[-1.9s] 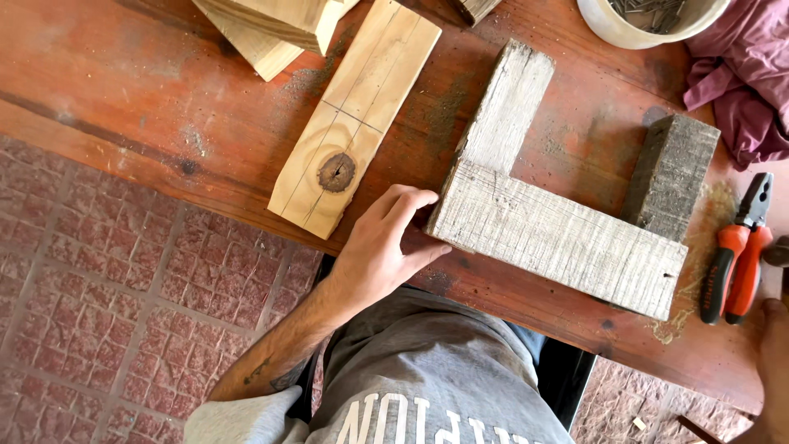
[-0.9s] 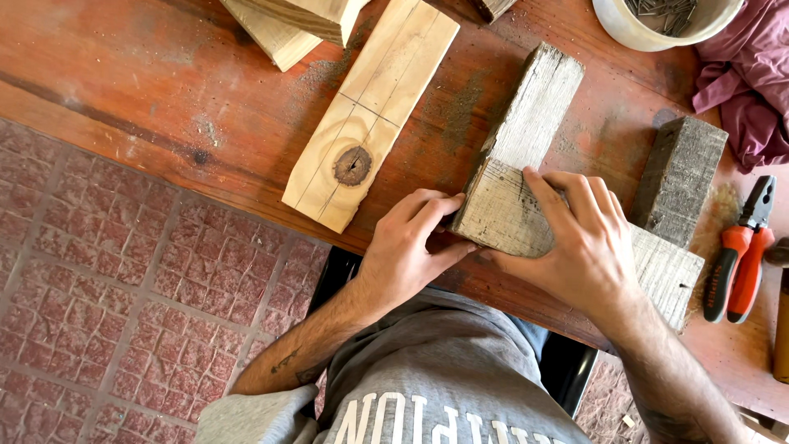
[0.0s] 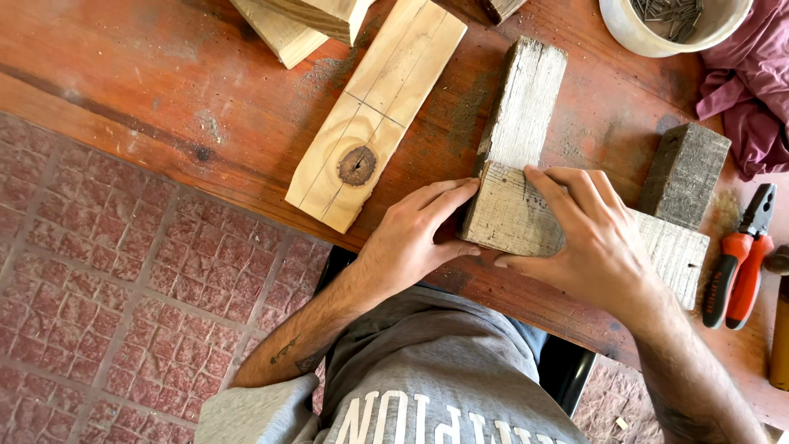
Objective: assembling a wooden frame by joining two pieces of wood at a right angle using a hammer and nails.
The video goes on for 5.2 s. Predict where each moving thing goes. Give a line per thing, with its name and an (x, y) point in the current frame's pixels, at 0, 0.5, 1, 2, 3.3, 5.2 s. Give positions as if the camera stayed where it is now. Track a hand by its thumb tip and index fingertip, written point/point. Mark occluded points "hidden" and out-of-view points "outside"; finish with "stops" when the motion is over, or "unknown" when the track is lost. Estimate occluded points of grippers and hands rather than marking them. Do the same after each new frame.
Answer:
flat whitish weathered plank: (584, 236) (628, 265) (624, 277) (612, 262) (583, 249) (563, 249)
white-painted wood block: (520, 113) (618, 124) (606, 142) (570, 132) (535, 125) (596, 133)
left hand: (477, 253)/(478, 184) (534, 318)/(535, 194) (529, 228)/(566, 192) (499, 210)/(495, 148) (474, 255)/(488, 187) (711, 28)/(702, 34)
right hand: (499, 266)/(531, 166) (535, 317)/(627, 217) (540, 335)/(613, 221) (522, 294)/(574, 185) (487, 268)/(530, 176) (779, 231)/(764, 223)

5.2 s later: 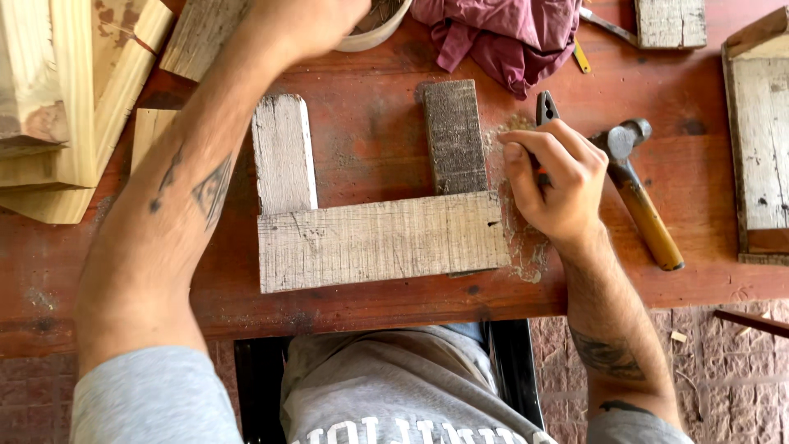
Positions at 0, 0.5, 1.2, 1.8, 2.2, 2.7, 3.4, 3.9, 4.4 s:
flat whitish weathered plank: (383, 242) (383, 242) (383, 242) (383, 242) (390, 233) (397, 232) (394, 242) (407, 276) (383, 287)
white-painted wood block: (285, 160) (285, 160) (285, 160) (285, 160) (285, 160) (285, 160) (285, 160) (247, 198) (256, 289)
small metal nail: hidden hidden hidden hidden (349, 120) (332, 119) (257, 96) (132, 226) hidden
left hand: (370, 4)/(366, 13) (448, 87)/(439, 90) (463, 99)/(466, 82) (474, 174)/(483, 166) (345, 122)/(331, 124) (330, 122)/(318, 126) (257, 104)/(249, 111) (141, 246)/(150, 260) (240, 326)/(247, 286)
right hand: (509, 142)/(501, 139) (474, 290)/(512, 184) (477, 274)/(510, 207) (467, 284)/(505, 198) (425, 289)/(435, 195) (432, 274)/(432, 202) (429, 280)/(434, 206) (429, 301)/(437, 288) (475, 285)/(477, 295)

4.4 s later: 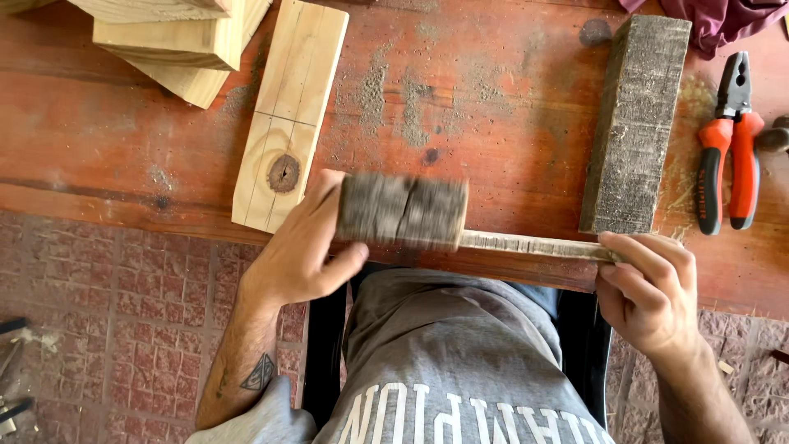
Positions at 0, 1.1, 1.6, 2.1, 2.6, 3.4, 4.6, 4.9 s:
flat whitish weathered plank: (505, 243) (509, 249) (514, 239) (510, 216) (507, 216) (519, 246) (517, 246) (511, 244)
white-painted wood block: (402, 212) (416, 226) (453, 170) (472, 86) (468, 85) (446, 211) (402, 218) (376, 227)
left hand: (363, 249)/(375, 211) (383, 266)/(415, 182) (366, 213)/(398, 180) (377, 203)/(392, 164) (379, 199)/(394, 168) (417, 250)/(394, 191) (415, 244)/(405, 196) (406, 208)/(415, 195)
right hand: (609, 261)/(616, 272) (623, 268)/(592, 252) (629, 246)/(594, 230) (628, 227)/(608, 197) (628, 228)/(607, 196) (625, 260)/(585, 248) (629, 265)/(611, 246) (715, 161)/(723, 120)

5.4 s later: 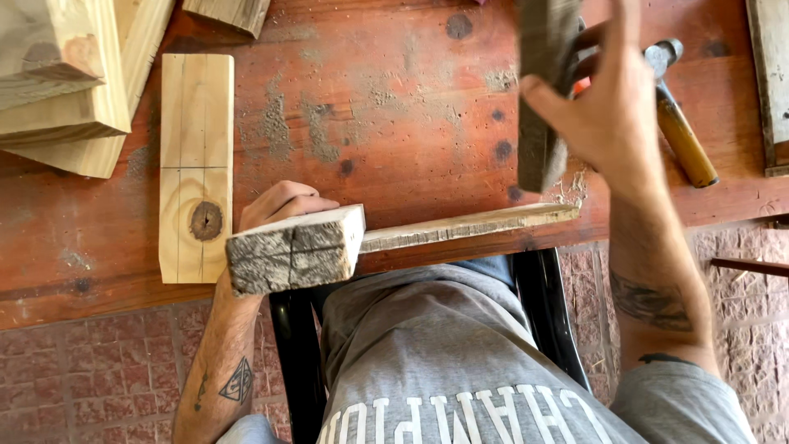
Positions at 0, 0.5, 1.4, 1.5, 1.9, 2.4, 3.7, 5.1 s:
flat whitish weathered plank: (434, 231) (440, 230) (446, 229) (445, 229) (439, 226) (443, 218) (432, 188) (422, 181)
white-painted wood block: (297, 249) (287, 245) (278, 239) (279, 240) (282, 238) (290, 201) (323, 106) (325, 98)
dark gray wood block: (546, 86) (618, 111) (620, 176) (619, 177) (608, 173) (608, 151) (498, 86) (497, 78)
left hand: (330, 219)/(335, 208) (343, 233)/(337, 205) (352, 255)/(334, 200) (353, 254)/(334, 204) (352, 255)/(333, 200) (359, 253)/(330, 208) (321, 150)/(293, 193) (510, 216)/(506, 137)
right hand: (525, 84)/outside (587, 151)/(633, 91) (583, 214)/(599, 134) (573, 218)/(590, 139) (542, 219)/(574, 140) (538, 217)/(548, 167) (526, 174)/(564, 181) (516, 225)/(525, 124)

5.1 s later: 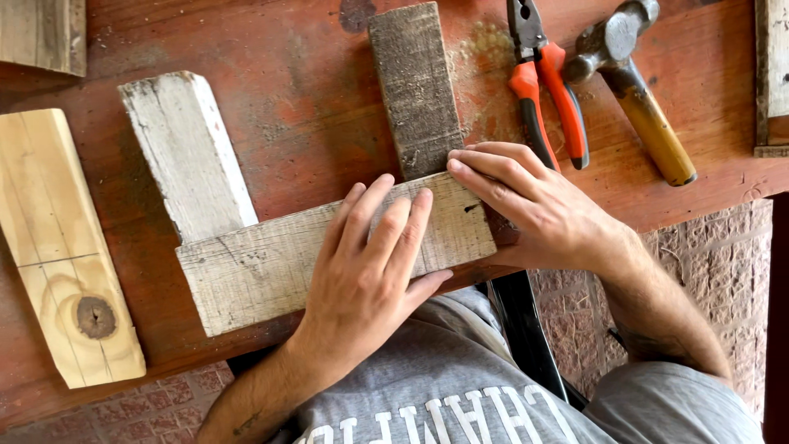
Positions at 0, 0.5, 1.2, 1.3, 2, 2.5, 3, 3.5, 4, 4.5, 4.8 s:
flat whitish weathered plank: (335, 253) (346, 248) (350, 245) (350, 245) (349, 245) stops
left hand: (449, 271)/(427, 193) (428, 211)/(392, 166) (424, 195)/(403, 188) (427, 198)/(403, 187) (429, 205)/(406, 190) (445, 294)/(407, 168) (436, 281)/(412, 173) (437, 278)/(412, 168) (459, 282)/(400, 160) (427, 197)/(401, 203) (429, 198)/(402, 200)
right hand: (458, 279)/(453, 166) (464, 261)/(480, 146) (478, 263)/(484, 202) (467, 274)/(483, 193) (491, 243)/(484, 197) (492, 257)/(486, 203) (487, 249)/(485, 201) (477, 255)/(487, 210) (477, 256)/(486, 211) (489, 249)/(486, 223) (487, 251)/(484, 225)

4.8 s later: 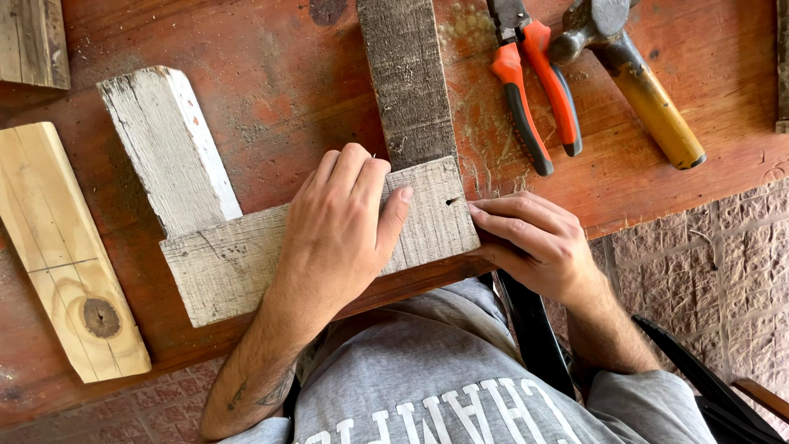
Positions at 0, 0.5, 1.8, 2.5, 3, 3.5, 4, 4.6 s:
flat whitish weathered plank: (320, 242) (323, 241) (318, 244) (310, 251) (310, 251) (310, 251) (302, 247) (306, 245)
left hand: (409, 190)/(382, 193) (413, 190)/(382, 193) (413, 189)/(382, 190) (406, 181)/(388, 163) (246, 270)/(269, 236) (251, 322)/(188, 294) (252, 315)/(176, 278) (250, 311)/(181, 278)
right hand: (475, 242)/(471, 216) (478, 242)/(473, 215) (477, 247)/(478, 225) (474, 235)/(479, 220) (489, 228)/(494, 205) (280, 330)/(235, 259) (280, 317)/(206, 230) (287, 301)/(211, 239)

